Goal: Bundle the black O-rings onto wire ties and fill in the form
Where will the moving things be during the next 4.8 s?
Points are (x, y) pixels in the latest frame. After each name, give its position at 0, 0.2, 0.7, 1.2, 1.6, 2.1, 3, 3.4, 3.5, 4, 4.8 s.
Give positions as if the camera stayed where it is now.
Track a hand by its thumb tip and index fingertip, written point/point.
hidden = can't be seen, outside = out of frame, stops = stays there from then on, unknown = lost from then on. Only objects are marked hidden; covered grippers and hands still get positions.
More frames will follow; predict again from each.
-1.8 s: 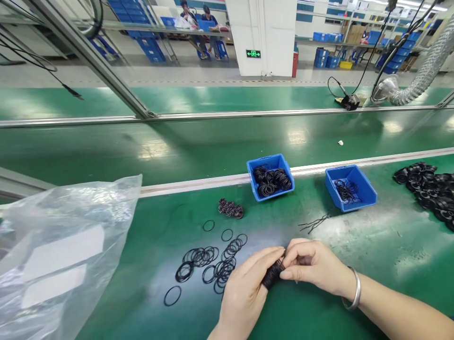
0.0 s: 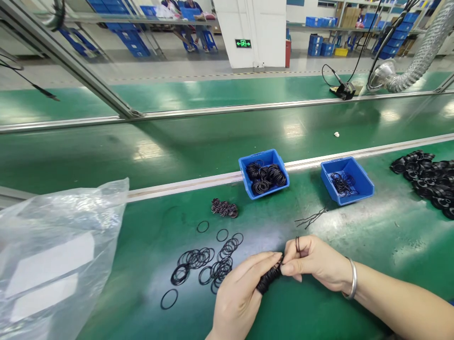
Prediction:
bunch of black O-rings: (270, 277) (268, 281) (262, 276) (265, 278) (258, 275) (265, 278) (253, 275) (263, 275) (263, 275) (259, 276) (264, 275)
bunch of black O-rings: (297, 246) (296, 248) (300, 240) (297, 246) (303, 229) (297, 248) (301, 233) (297, 244) (296, 248) (297, 238) (296, 248)
left hand: (260, 273)/(277, 260) (264, 273)/(279, 263) (265, 268)/(275, 260) (268, 268)/(280, 262) (267, 264)/(273, 255) (271, 267)/(280, 261) (266, 262)/(268, 258) (268, 266)/(276, 258) (268, 267)/(277, 259) (271, 262)/(276, 254) (268, 265)/(280, 253)
right hand: (283, 276)/(288, 270) (285, 267)/(290, 268) (284, 263)/(287, 262) (283, 270)/(294, 271) (294, 238)/(294, 245) (279, 278)/(282, 274) (293, 237)/(291, 245) (280, 268)/(282, 265) (278, 276)/(279, 269) (289, 248)/(289, 257) (278, 273)/(281, 270)

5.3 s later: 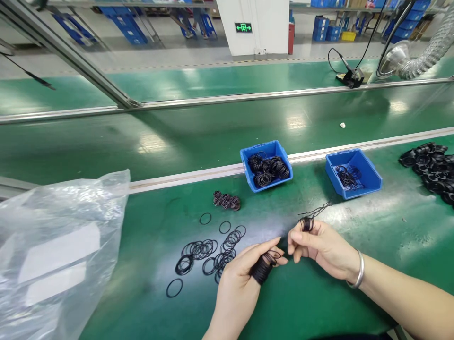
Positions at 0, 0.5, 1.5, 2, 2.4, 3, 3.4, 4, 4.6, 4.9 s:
bunch of black O-rings: (262, 268) (268, 270) (266, 274) (260, 272) (267, 272) (259, 270) (260, 270) (268, 272) (268, 277) (261, 267)
bunch of black O-rings: (306, 225) (298, 244) (300, 239) (307, 226) (299, 246) (305, 222) (305, 221) (297, 243) (299, 241) (300, 228)
left hand: (271, 256)/(280, 243) (276, 260)/(287, 246) (278, 263)/(289, 246) (270, 257)/(281, 245) (275, 260)/(286, 245) (271, 254)/(280, 251) (269, 257)/(280, 251) (274, 261)/(286, 245) (271, 266)/(288, 248) (270, 257)/(278, 250)
right hand: (294, 236)/(295, 241) (281, 271)/(283, 266) (287, 258)/(288, 266) (291, 237)/(296, 247) (278, 271)/(280, 266) (301, 225)/(299, 233) (299, 229)/(300, 237) (282, 271)/(286, 266) (286, 263)/(293, 267) (297, 232)/(292, 240)

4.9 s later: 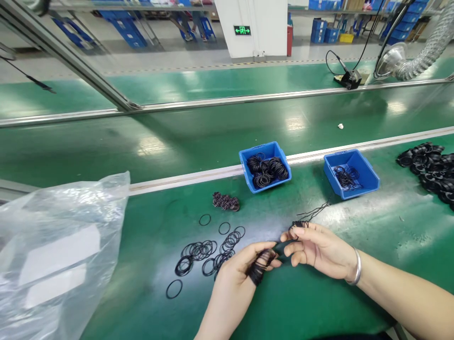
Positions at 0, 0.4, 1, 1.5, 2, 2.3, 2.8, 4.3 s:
bunch of black O-rings: (298, 228) (303, 228) (297, 242) (302, 224) (297, 241) (299, 238) (302, 225) (303, 225)
left hand: (268, 257)/(276, 250) (269, 259)/(280, 250) (272, 261)/(285, 247) (268, 255)/(277, 250) (270, 259)/(281, 246) (272, 262)/(284, 245) (268, 254)/(273, 251) (266, 260)/(279, 254)
right hand: (295, 232)/(291, 239) (290, 239)/(295, 249) (281, 269)/(285, 266) (296, 231)/(293, 238) (280, 266)/(280, 260) (284, 263)/(286, 264) (295, 234)/(292, 242) (290, 238)/(292, 246)

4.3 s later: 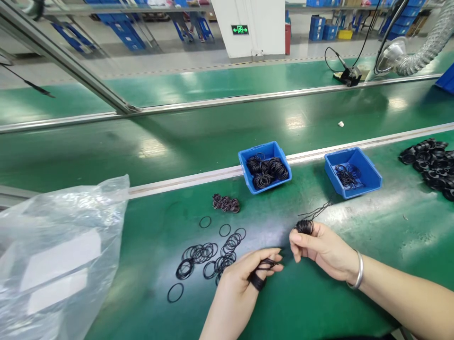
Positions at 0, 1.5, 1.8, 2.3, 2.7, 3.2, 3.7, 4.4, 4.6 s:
bunch of black O-rings: (258, 278) (260, 275) (263, 277) (257, 277) (260, 277) (263, 279) (258, 276) (263, 287) (261, 291)
bunch of black O-rings: (305, 227) (304, 226) (298, 240) (300, 228) (304, 230) (297, 242) (303, 226) stops
left hand: (268, 263)/(281, 256) (271, 260)/(280, 257) (272, 262)/(283, 250) (267, 261)/(279, 248) (270, 259)/(280, 251) (274, 263)/(285, 247) (272, 257)/(279, 255) (277, 269)/(279, 282) (273, 274)/(278, 288)
right hand: (292, 240)/(294, 248) (294, 237)/(294, 247) (283, 263)/(285, 261) (294, 236)/(291, 244) (289, 243)/(295, 253) (284, 263)/(286, 264) (294, 234)/(291, 244) (295, 233)/(292, 237) (295, 234)/(298, 244)

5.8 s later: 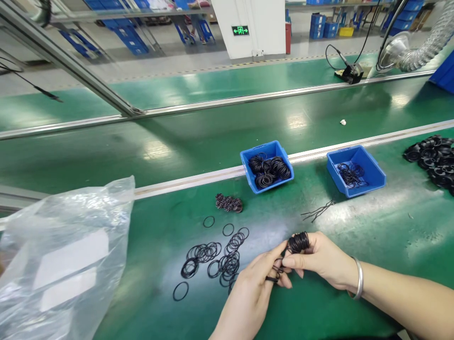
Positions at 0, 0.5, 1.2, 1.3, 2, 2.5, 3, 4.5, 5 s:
bunch of black O-rings: (275, 273) (276, 273) (264, 276) (263, 275) (270, 274) (272, 266) (273, 263) (283, 256) hidden
bunch of black O-rings: (298, 243) (296, 248) (303, 234) (303, 234) (297, 248) (306, 227) (301, 245) (298, 247) (305, 231)
left hand: (269, 272)/(291, 244) (272, 270)/(292, 243) (270, 266)/(280, 270) (272, 265)/(282, 266) (275, 261)/(284, 252) (271, 263)/(286, 264) (270, 262)/(285, 244) (279, 262)/(290, 246) (188, 262)/(186, 253)
right hand: (285, 266)/(285, 270) (282, 275)/(286, 276) (291, 257)/(291, 253) (293, 252)/(293, 255) (283, 278)/(285, 269) (295, 237)/(296, 248) (283, 268)/(286, 267) (283, 272)/(288, 276) (297, 244)/(294, 245)

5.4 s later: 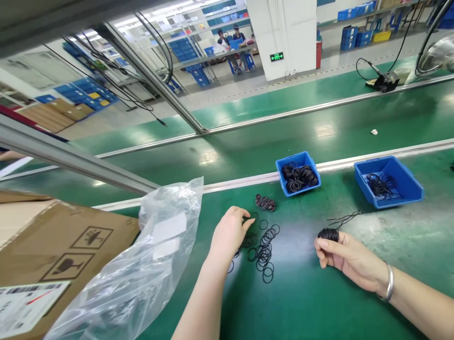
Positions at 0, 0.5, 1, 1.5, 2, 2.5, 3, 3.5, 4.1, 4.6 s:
black O-ring: (253, 215) (267, 223) (287, 234) (314, 249) (320, 240) (320, 242) stops
black O-ring: (263, 225) (263, 224) (283, 234) (313, 250) (319, 240) (319, 243) stops
left hand: (251, 217)/(250, 219) (260, 221)/(256, 220) (255, 223)/(257, 228) (302, 247)/(307, 251) (273, 223)/(270, 221) (274, 227)/(273, 233) (273, 232)/(273, 238) (278, 236)/(273, 241) (280, 239)/(274, 242) (278, 234)/(273, 237)

